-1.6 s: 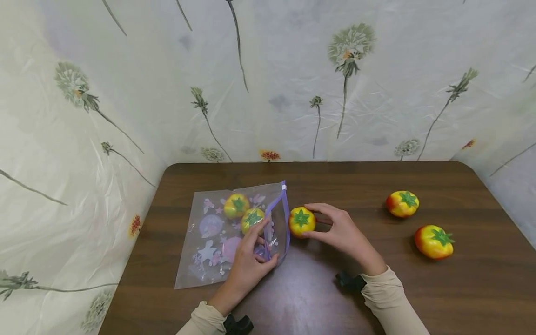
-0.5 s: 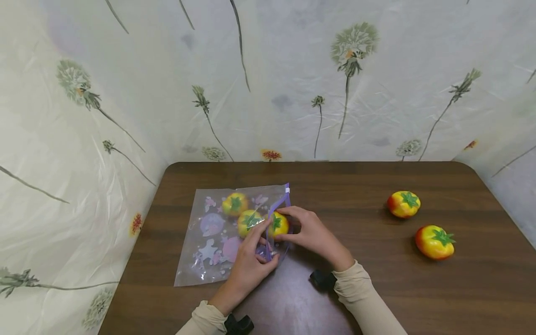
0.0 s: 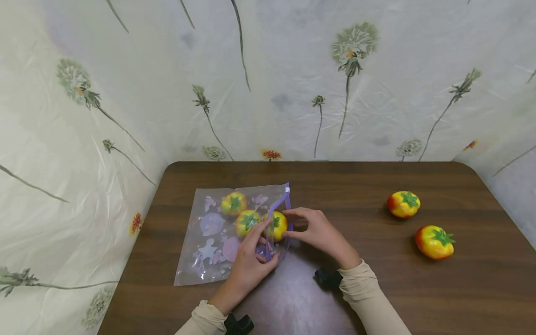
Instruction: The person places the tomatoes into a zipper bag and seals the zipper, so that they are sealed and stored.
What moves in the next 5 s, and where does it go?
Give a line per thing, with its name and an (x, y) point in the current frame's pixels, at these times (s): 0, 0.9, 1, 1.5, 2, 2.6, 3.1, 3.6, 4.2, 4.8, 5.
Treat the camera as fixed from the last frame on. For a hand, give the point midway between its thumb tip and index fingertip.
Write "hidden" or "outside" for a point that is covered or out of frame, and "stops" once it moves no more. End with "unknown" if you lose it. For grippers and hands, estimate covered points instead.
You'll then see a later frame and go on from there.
yellow-red tomato: (276, 225) (259, 223) (256, 223) stops
right hand: (292, 222) (279, 222) (279, 223) (278, 222) (279, 223) (288, 215) (319, 201) (349, 197) (388, 193) (413, 195) (412, 198)

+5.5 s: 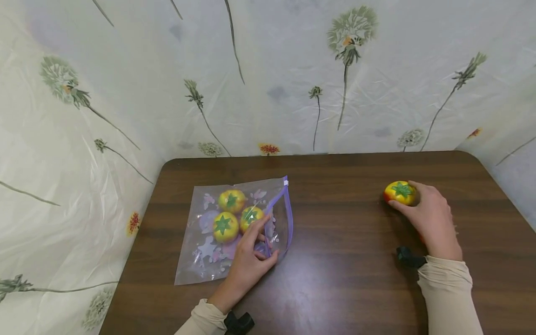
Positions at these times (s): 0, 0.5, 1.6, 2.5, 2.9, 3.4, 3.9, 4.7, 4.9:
yellow-red tomato: (400, 194) (381, 193) (323, 204) (296, 210) (285, 215) (276, 218) (276, 219) (265, 211) (264, 208)
right hand: (406, 190) (387, 190) (334, 202) (307, 208) (295, 213) (286, 216) (292, 217) (283, 213) (282, 212)

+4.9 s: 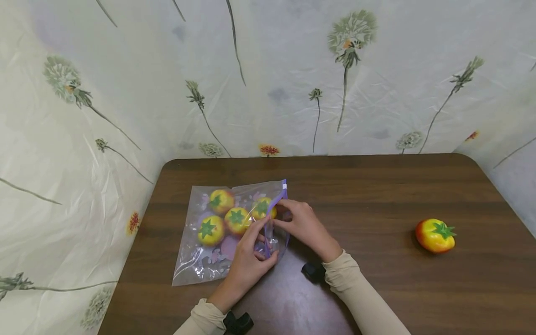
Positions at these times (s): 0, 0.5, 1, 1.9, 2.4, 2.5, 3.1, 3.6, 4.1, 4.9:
right hand: (281, 212) (279, 211) (281, 209) (293, 207) (321, 204) (329, 205) (376, 203) (417, 209) (442, 223) (432, 225)

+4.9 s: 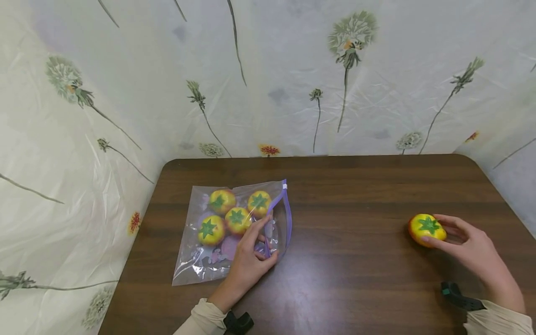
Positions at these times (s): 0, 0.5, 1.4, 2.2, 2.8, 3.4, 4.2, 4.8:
yellow-red tomato: (427, 230) (405, 225) (350, 223) (324, 222) (299, 221) (283, 224) (277, 227) (264, 225)
right hand: (432, 225) (412, 220) (358, 220) (332, 220) (309, 219) (293, 222) (292, 225) (283, 224)

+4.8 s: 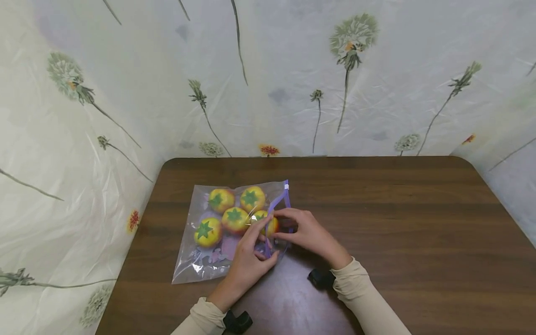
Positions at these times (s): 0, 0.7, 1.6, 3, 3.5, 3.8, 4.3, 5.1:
yellow-red tomato: (265, 224) (259, 223) (250, 223) stops
left hand: (285, 232) (285, 233) (285, 232) (287, 230) (285, 228) (279, 224) (267, 211) (286, 177)
right hand: (283, 223) (280, 224) (276, 224) (300, 244) (296, 272) (288, 278) (288, 274) (289, 273)

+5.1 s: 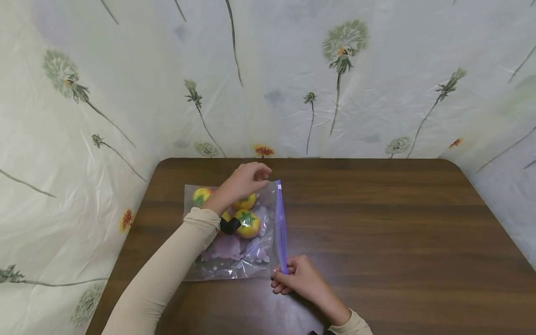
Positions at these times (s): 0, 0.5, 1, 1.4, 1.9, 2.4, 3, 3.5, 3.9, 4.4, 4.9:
clear zipper bag with purple zip: (229, 231) (230, 231) (231, 231) (231, 231) (240, 234) (269, 236) (277, 231) stops
yellow-red tomato: (204, 197) (204, 197) (204, 197) (204, 197) (232, 202) (244, 221) (248, 225) stops
yellow-red tomato: hidden hidden hidden hidden (203, 252) (233, 253) (243, 259) stops
yellow-red tomato: (221, 220) (221, 220) (221, 220) (221, 220) (222, 229) (264, 246) (274, 245) stops
yellow-red tomato: (245, 199) (245, 199) (245, 199) (245, 199) (259, 207) (273, 215) (277, 213) (278, 215) (277, 215) (279, 218) (281, 218)
yellow-red tomato: (246, 224) (246, 224) (246, 224) (246, 224) (250, 221) (274, 277) (291, 273) stops
left hand: (280, 177) (280, 187) (282, 185) (282, 183) (269, 172) (243, 178) (236, 182) (237, 179) stops
right hand: (282, 271) (282, 273) (282, 274) (283, 274) (300, 259) (333, 200) (333, 186) (335, 189) (335, 189) stops

